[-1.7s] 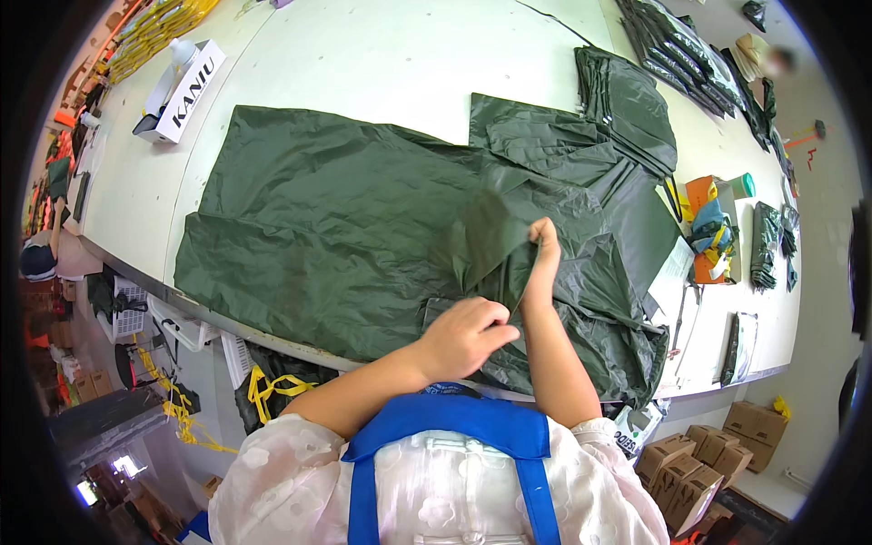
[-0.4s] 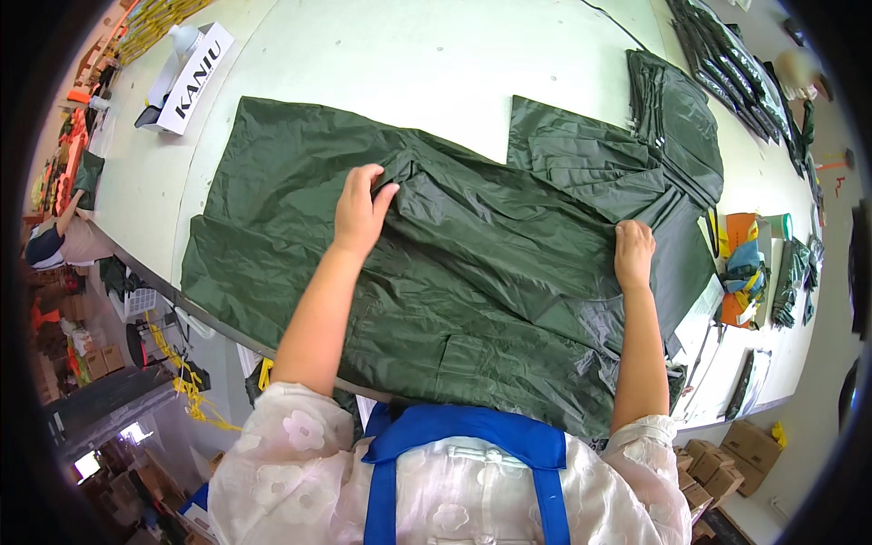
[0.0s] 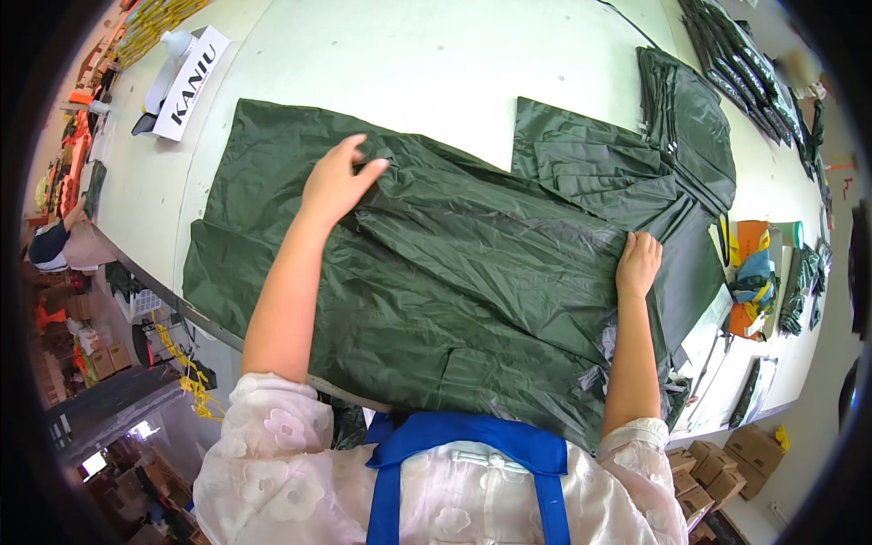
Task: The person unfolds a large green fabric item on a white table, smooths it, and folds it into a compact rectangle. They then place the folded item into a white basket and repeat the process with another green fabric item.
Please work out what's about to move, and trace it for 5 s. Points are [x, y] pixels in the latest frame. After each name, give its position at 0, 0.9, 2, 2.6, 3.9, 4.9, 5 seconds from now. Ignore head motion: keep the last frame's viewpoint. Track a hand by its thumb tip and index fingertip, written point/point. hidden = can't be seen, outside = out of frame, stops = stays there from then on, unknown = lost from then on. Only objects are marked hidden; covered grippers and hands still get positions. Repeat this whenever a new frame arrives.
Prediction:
dark green raincoat: [436, 279] [440, 270] [401, 342] [454, 351] [466, 369] [487, 373] [480, 367]
left hand: [379, 162]/[367, 147] [416, 139]/[412, 102] [329, 368]/[322, 359] [505, 379]/[513, 341] [486, 313]/[484, 306] [474, 379]/[490, 338] [482, 378]/[497, 334]
right hand: [632, 234]/[636, 237] [633, 237]/[636, 241] [563, 442]/[559, 439] [558, 417]/[554, 414] [543, 430]/[537, 423] [681, 380]/[680, 368] [677, 376]/[677, 358]

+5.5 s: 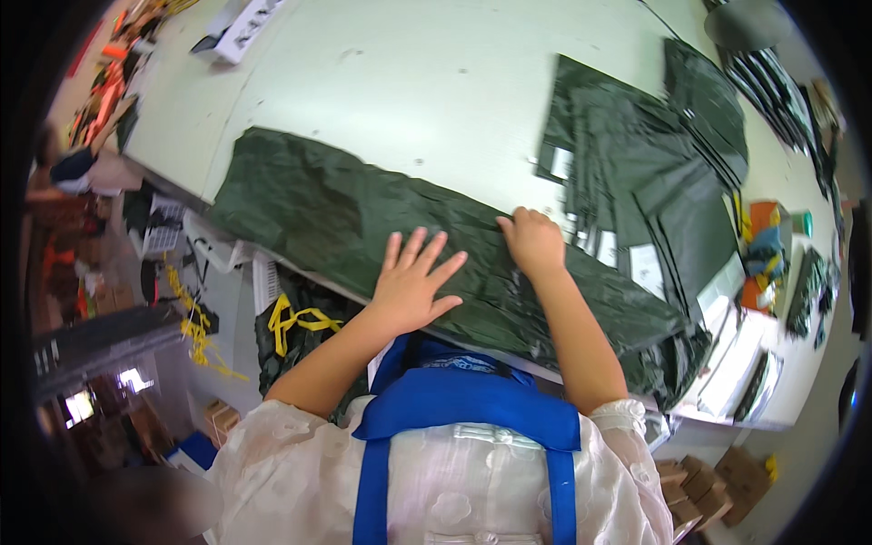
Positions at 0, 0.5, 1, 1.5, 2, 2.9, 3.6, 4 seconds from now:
dark green raincoat: [450, 262] [409, 225] [377, 205] [362, 193] [327, 177] [307, 202] [317, 203] [319, 198]
left hand: [456, 299]/[463, 255] [402, 283]/[398, 243] [255, 205]/[234, 211] [247, 182]/[223, 173] [245, 188]/[240, 175] [283, 230]/[259, 203] [282, 214]/[269, 184] [290, 202]/[284, 174]
right hand: [503, 218]/[521, 225] [426, 303]/[422, 264] [358, 267]/[349, 234] [357, 262]/[350, 233] [257, 206]/[247, 191] [308, 149]/[297, 137] [319, 149]/[331, 130] [308, 130]/[309, 124]

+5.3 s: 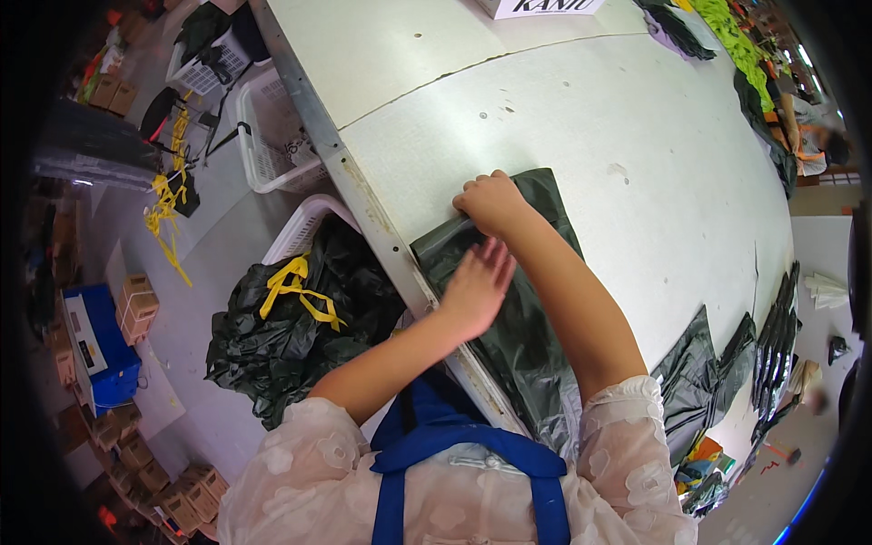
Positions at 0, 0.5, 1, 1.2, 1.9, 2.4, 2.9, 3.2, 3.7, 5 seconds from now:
dark green raincoat: [518, 293] [587, 384] [603, 438] [591, 436] [591, 443] [582, 457] [584, 431] [576, 416] [587, 438] [617, 472]
left hand: [508, 292]/[512, 259] [569, 426]/[588, 390] [567, 400]/[586, 367] [554, 398]/[574, 366] [546, 420]/[559, 390] [552, 413]/[563, 384] [507, 416]/[514, 394] [561, 423]/[597, 406] [598, 382]/[621, 365] [568, 490]/[603, 492]
right hand: [478, 210]/[468, 212] [649, 399]/[661, 408] [607, 507]/[609, 508] [593, 492]/[593, 490] [615, 488]/[614, 485] [590, 513]/[590, 512] [613, 478]/[613, 477] [614, 480]/[615, 480] [615, 463]/[633, 461] [600, 456]/[607, 443]

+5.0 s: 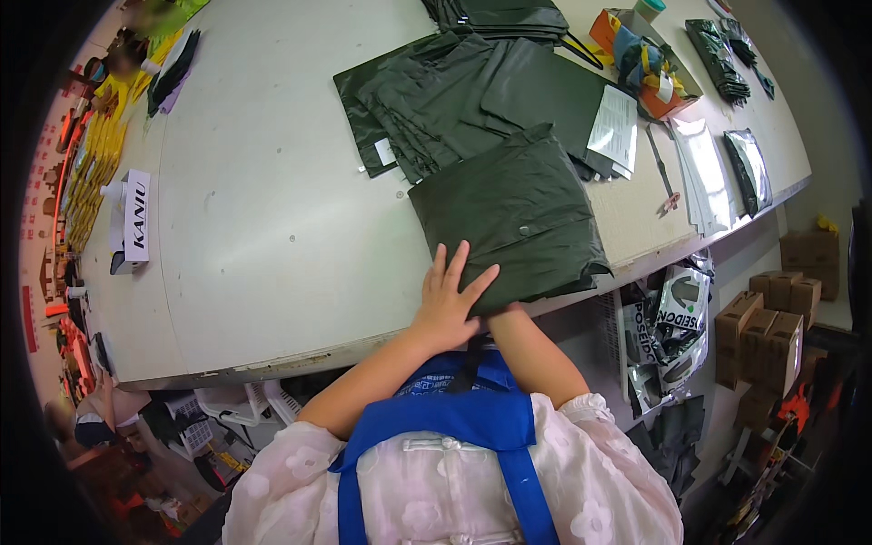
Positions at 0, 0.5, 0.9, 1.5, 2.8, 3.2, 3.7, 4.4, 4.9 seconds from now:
dark green raincoat: [508, 222] [507, 237] [460, 238] [446, 252] [452, 257] [451, 256] [439, 279] [399, 304] [355, 326]
green storage pouch with white label: [361, 112] [361, 112] [361, 112] [361, 112] [361, 112] [366, 107] [292, 257] [264, 284] [247, 290]
left hand: [479, 313]/[499, 267] [465, 312]/[468, 269] [401, 300]/[437, 276] [424, 308]/[434, 295] [419, 298]/[439, 294] [390, 149]/[386, 160] [335, 310]/[311, 301] [332, 304]/[312, 280] [288, 308]/[286, 285]
right hand: [463, 247]/[466, 227] [601, 276]/[597, 266] [517, 268]/[501, 267] [511, 207]/[505, 223] [491, 308]/[493, 246] [495, 302]/[497, 240] [501, 310]/[479, 250] [468, 310]/[435, 268] [397, 310]/[370, 284]

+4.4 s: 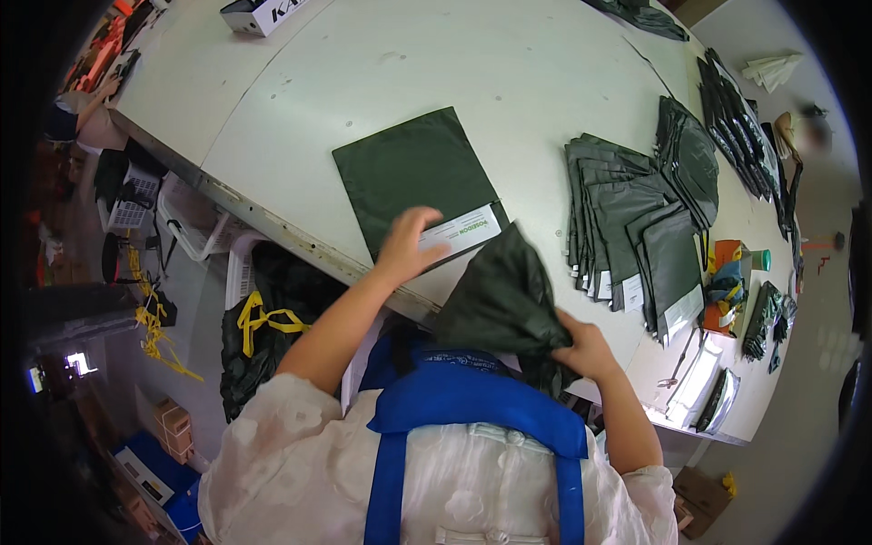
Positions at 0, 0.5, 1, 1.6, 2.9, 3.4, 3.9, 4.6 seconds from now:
dark green raincoat: [501, 305] [452, 291] [488, 284] [515, 285] [491, 293] [485, 292] [499, 291] [485, 289]
green storage pouch with white label: [418, 187] [415, 181] [431, 181] [531, 189] [506, 221] [494, 222] [490, 216] [477, 219]
left hand: [442, 253]/[441, 218] [409, 223]/[432, 205] [472, 276]/[477, 257] [464, 273]/[476, 249] [492, 287]/[494, 251] [460, 294]/[471, 249] [477, 289]/[469, 244] [457, 306]/[455, 262]
right hand: [554, 353]/[554, 306] [511, 313]/[495, 271] [499, 294]/[513, 252] [535, 276]/[539, 267] [515, 268]/[523, 276] [495, 250]/[499, 226] [475, 243]/[486, 217] [465, 247]/[469, 219]

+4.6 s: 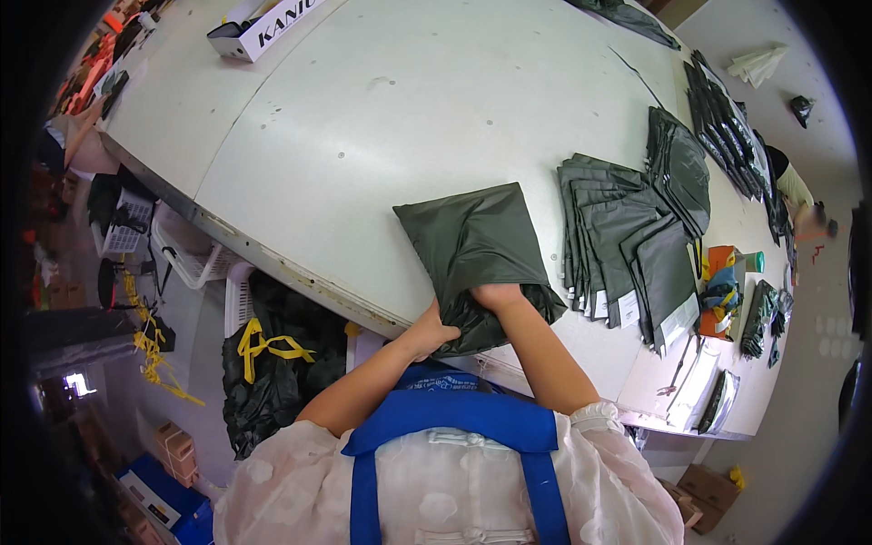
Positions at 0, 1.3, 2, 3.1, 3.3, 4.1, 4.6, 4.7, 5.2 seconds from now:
dark green raincoat: [484, 316] [421, 292] [422, 301] [479, 300] [481, 305] [492, 311] [492, 303] [489, 302] [481, 298]
green storage pouch with white label: [474, 249] [473, 253] [474, 310] [509, 333] [506, 336] [522, 344] [521, 331] [518, 327] [510, 327]
left hand: [458, 334]/[454, 290] [398, 283]/[379, 251] [421, 277]/[413, 267] [472, 298]/[455, 283] [474, 303]/[467, 289] [470, 297]/[469, 292] [461, 287]/[462, 281] [463, 285]/[464, 281] [474, 259]/[471, 241]
right hand: [463, 276]/[466, 248] [453, 347]/[459, 321] [434, 244]/[443, 226] [509, 280]/[512, 254] [503, 279]/[510, 256] [520, 278]/[521, 273] [512, 277]/[519, 265] [513, 275]/[520, 264] [503, 280]/[508, 260]

